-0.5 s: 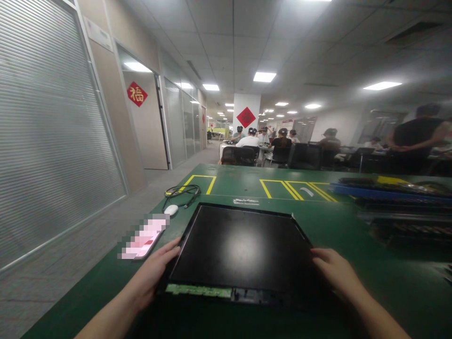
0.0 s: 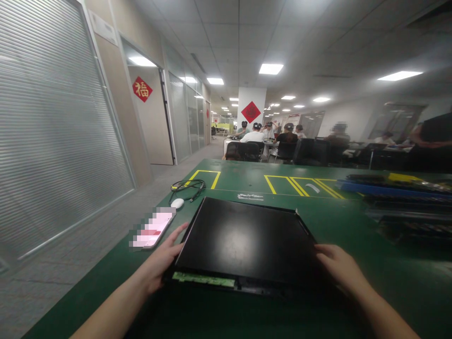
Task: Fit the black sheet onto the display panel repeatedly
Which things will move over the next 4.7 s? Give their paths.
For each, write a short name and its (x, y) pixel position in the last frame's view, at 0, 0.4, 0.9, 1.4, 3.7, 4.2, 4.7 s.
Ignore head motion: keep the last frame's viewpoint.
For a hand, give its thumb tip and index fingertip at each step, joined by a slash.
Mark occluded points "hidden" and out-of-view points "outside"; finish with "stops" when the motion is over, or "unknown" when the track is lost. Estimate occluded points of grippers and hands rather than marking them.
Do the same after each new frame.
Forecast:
black sheet: (249, 237) (248, 238) (248, 238) (248, 238) hidden hidden (349, 229)
left hand: (197, 242)/(187, 227) (189, 253)/(201, 236) (195, 240)/(197, 234) (196, 242)/(196, 232) (204, 271)/(210, 249) (198, 308)/(213, 255) (202, 300)/(214, 256)

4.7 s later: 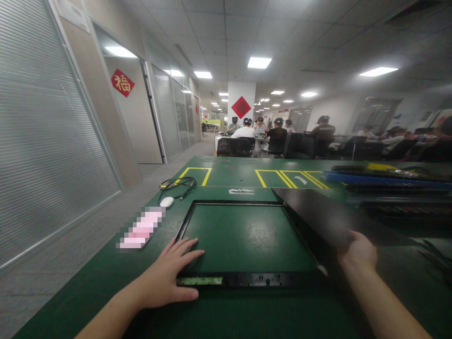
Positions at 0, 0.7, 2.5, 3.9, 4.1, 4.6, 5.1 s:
black sheet: (332, 216) (324, 216) (283, 213) (238, 222) (236, 214) (243, 217) (244, 216)
right hand: (345, 232)/(356, 230) (336, 236)/(341, 232) (338, 224)/(335, 225) (302, 234)/(296, 228) (301, 236)/(295, 223) (302, 237)/(300, 220) (301, 236)/(301, 217)

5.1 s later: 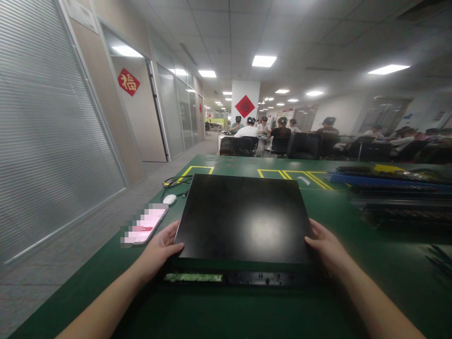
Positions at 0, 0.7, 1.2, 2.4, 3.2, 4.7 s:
black sheet: (245, 216) (247, 210) (245, 213) (245, 227) (246, 225) (248, 229)
right hand: (302, 237)/(303, 218) (306, 234)/(307, 214) (304, 237)/(303, 218) (301, 241)/(299, 227) (300, 236)/(299, 224) (297, 237)/(299, 222)

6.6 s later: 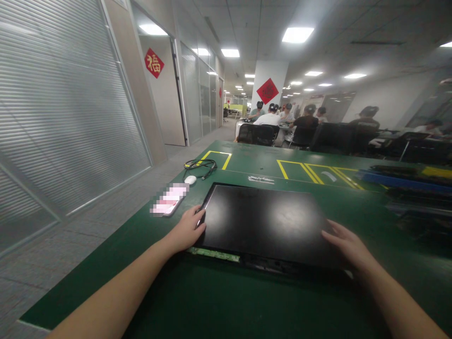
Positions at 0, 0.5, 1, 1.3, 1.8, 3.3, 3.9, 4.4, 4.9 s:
left hand: (205, 224)/(208, 212) (205, 224)/(209, 212) (209, 242)/(220, 226) (211, 243)/(222, 232) (205, 245)/(217, 234) (206, 245)/(216, 241) (206, 245)/(217, 238) (207, 244)/(217, 236) (207, 243)/(217, 227)

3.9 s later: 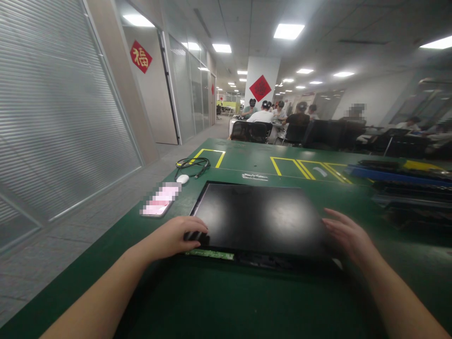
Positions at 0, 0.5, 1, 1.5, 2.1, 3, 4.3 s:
left hand: (199, 245)/(210, 236) (200, 244)/(211, 235) (200, 243)/(210, 226) (198, 243)/(210, 222) (199, 242)/(209, 222) (199, 243)/(208, 222) (190, 220)/(196, 217)
right hand: (326, 220)/(324, 211) (325, 221)/(321, 213) (325, 221)/(320, 215) (326, 217)/(319, 211) (326, 220)/(321, 217) (319, 225)/(315, 223) (317, 235)/(309, 229)

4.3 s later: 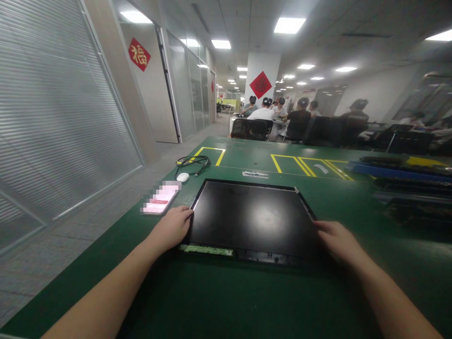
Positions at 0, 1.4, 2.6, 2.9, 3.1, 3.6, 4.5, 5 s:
left hand: (190, 217)/(196, 215) (184, 223)/(195, 218) (195, 240)/(205, 220) (196, 239)/(205, 222) (196, 239)/(205, 222) (196, 239)/(206, 222) (195, 221)/(193, 212) (190, 214)/(197, 212)
right hand: (317, 231)/(309, 226) (318, 233)/(310, 225) (308, 255)/(304, 221) (308, 254)/(304, 222) (308, 254)/(304, 222) (313, 255)/(305, 222) (320, 224)/(318, 219) (321, 232)/(316, 227)

